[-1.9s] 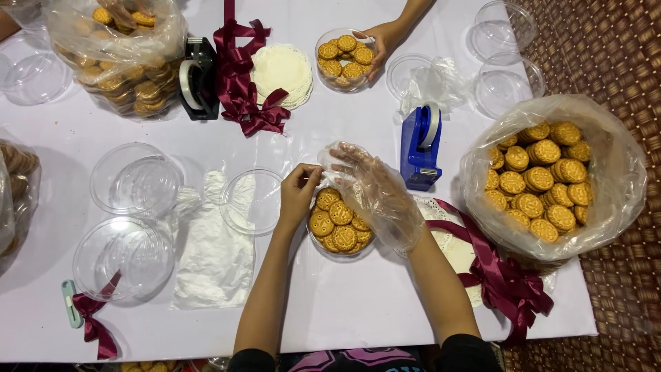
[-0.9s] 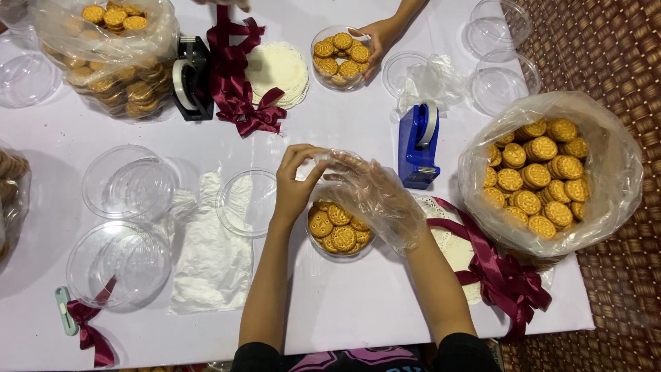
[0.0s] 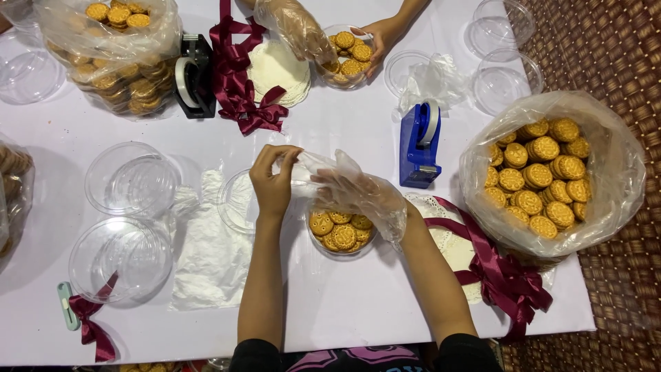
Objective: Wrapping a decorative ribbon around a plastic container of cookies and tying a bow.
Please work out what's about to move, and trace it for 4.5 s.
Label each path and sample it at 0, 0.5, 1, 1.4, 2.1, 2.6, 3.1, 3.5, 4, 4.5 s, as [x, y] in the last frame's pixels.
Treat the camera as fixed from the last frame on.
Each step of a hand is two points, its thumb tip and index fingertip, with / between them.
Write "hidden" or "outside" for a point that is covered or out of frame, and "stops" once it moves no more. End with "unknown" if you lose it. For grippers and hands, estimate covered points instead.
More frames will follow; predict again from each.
clear plastic lid: [251, 203] [251, 203] [251, 203] [251, 203] [251, 203] [251, 203] [251, 203] [251, 203] [256, 190] [237, 189]
clear disposable plastic glove: [351, 189] [346, 197] [347, 169] [259, 162] [211, 236] stops
left hand: [303, 151]/[304, 153] [333, 167]/[335, 165] [325, 177]/[316, 150] [226, 155]/[226, 150] [203, 209]/[170, 180] [220, 236]/[224, 220] [243, 177]/[249, 149] [241, 175]/[246, 163] [226, 167]/[235, 160] [195, 186]/[205, 175]
right hand: [333, 179]/[314, 172] [357, 161]/[319, 169] [386, 156]/[345, 143] [358, 179]/[329, 175] [374, 160]/[361, 149] [374, 160]/[363, 148] [377, 162]/[371, 151] [370, 176]/[365, 168] stops

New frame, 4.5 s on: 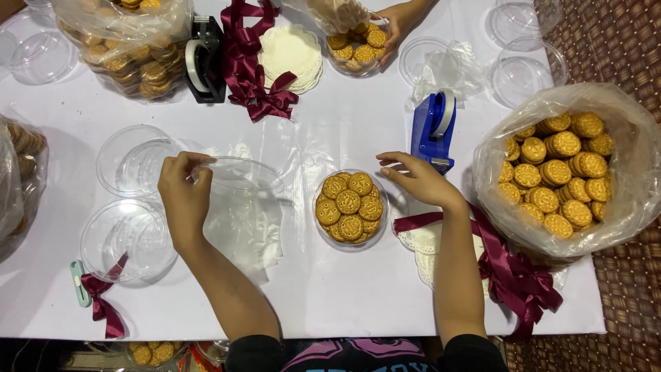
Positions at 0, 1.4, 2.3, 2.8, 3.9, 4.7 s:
clear plastic lid: [244, 178] [242, 189] [227, 189] [241, 184] [278, 180] [332, 149]
left hand: [203, 173]/[212, 163] [207, 175]/[217, 162] [214, 161]/[209, 170] [213, 162]/[218, 174] [238, 164]/[257, 169] [251, 173]/[234, 166]
right hand: [382, 170]/[376, 156] [379, 175]/[374, 163] [381, 174]/[378, 162] [383, 172]/[379, 161] [319, 186]/[311, 167] [371, 169]/[380, 127]

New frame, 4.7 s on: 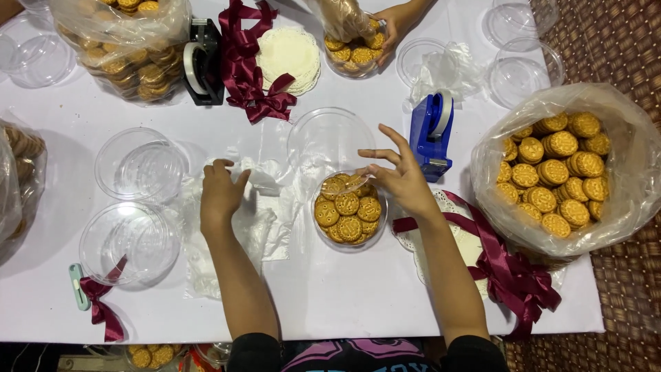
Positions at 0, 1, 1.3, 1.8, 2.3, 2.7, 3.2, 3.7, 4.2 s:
clear plastic lid: [330, 151] [354, 165] [349, 201] [352, 204] stops
left hand: [250, 175]/[233, 168] [301, 165]/[294, 145] [299, 168]/[319, 155] [310, 177]/[329, 172] [315, 181]/[327, 167] [317, 183]/[329, 174] [321, 188]/[331, 172] [317, 187]/[329, 174] [317, 185]/[326, 174]
right hand: [370, 170]/[379, 128] [390, 173]/[388, 155] [379, 203]/[371, 194] [372, 234]/[365, 218] [361, 196]/[360, 168] [361, 201]/[358, 172] [364, 199]/[360, 172] [367, 192]/[361, 171] [372, 179]/[361, 168]

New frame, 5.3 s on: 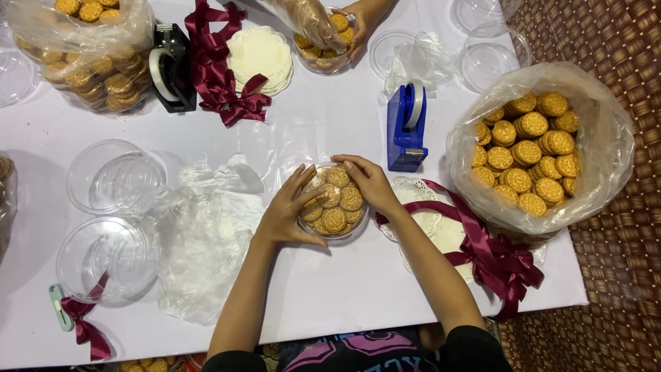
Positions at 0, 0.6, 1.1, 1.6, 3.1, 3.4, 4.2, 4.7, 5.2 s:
clear plastic lid: [332, 199] [331, 200] [330, 200] [328, 185] [327, 183] stops
round clear container of cookies: [332, 203] [331, 203] [330, 203] [328, 188] [327, 187] stops
left hand: [328, 248]/[326, 190] [334, 239]/[329, 197] [334, 239]/[330, 198] [329, 223]/[319, 184] [327, 221]/[320, 181] [328, 220]/[320, 180] [328, 220]/[319, 181] [328, 219]/[320, 180] [332, 215]/[320, 177]
right hand: [344, 162]/[332, 155] [346, 160]/[331, 155] [344, 165]/[331, 156] [388, 148]/[382, 140] [420, 150]/[418, 152] [417, 169]/[415, 172] [412, 175]/[411, 177] stops

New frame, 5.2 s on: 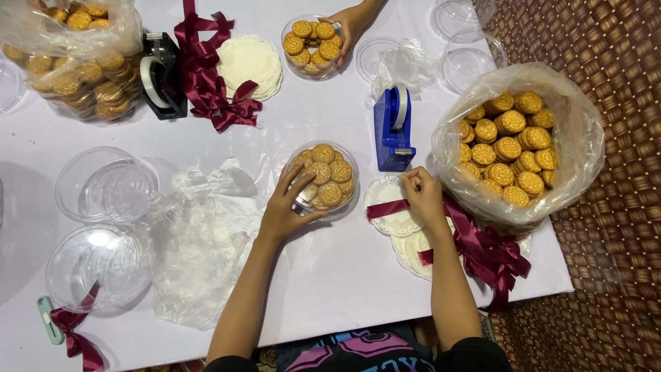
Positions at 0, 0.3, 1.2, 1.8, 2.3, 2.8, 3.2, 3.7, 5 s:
left hand: [327, 213]/[314, 176] [324, 219]/[312, 175] [322, 212]/[313, 212] [322, 215]/[315, 214] [321, 213]/[313, 212] [322, 212]/[312, 212] [321, 210]/[312, 211] [318, 207]/[306, 211] [292, 175]/[285, 155]
right hand: [403, 176]/[403, 176] [377, 192]/[375, 188] [342, 216]/[344, 212] [339, 224]/[337, 213] [338, 221]/[336, 216] [339, 214]/[340, 212] [339, 212]/[341, 211] [343, 206]/[352, 206] [402, 142]/[405, 143]

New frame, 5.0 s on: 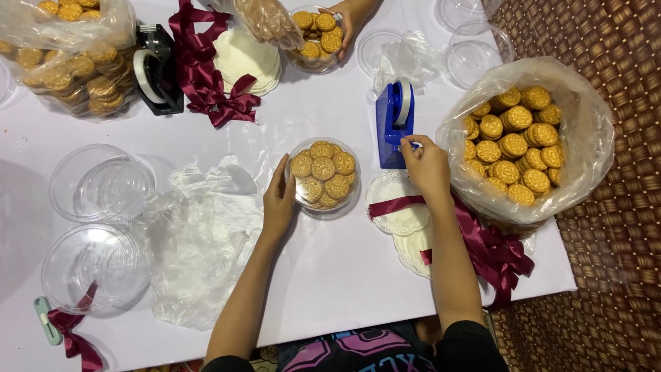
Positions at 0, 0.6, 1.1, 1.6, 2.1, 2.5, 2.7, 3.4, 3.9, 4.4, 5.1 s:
left hand: [293, 176]/[286, 155] [285, 178]/[285, 158] [287, 178]/[285, 159] [289, 177]/[285, 158] [296, 189]/[295, 172] [342, 238]/[331, 212] [331, 215]/[325, 211] [320, 218]/[310, 218] [321, 215]/[309, 215] [318, 210]/[301, 216] [316, 205]/[324, 195]
right hand: [406, 142]/[408, 143] [410, 140]/[409, 145] [413, 167]/[409, 169] [410, 179]/[408, 181] [379, 207]/[376, 204] [349, 217]/[347, 213] [347, 219]/[349, 216] [340, 214]/[346, 215] [339, 211]/[347, 214] [336, 208]/[351, 206] [391, 161]/[390, 147]

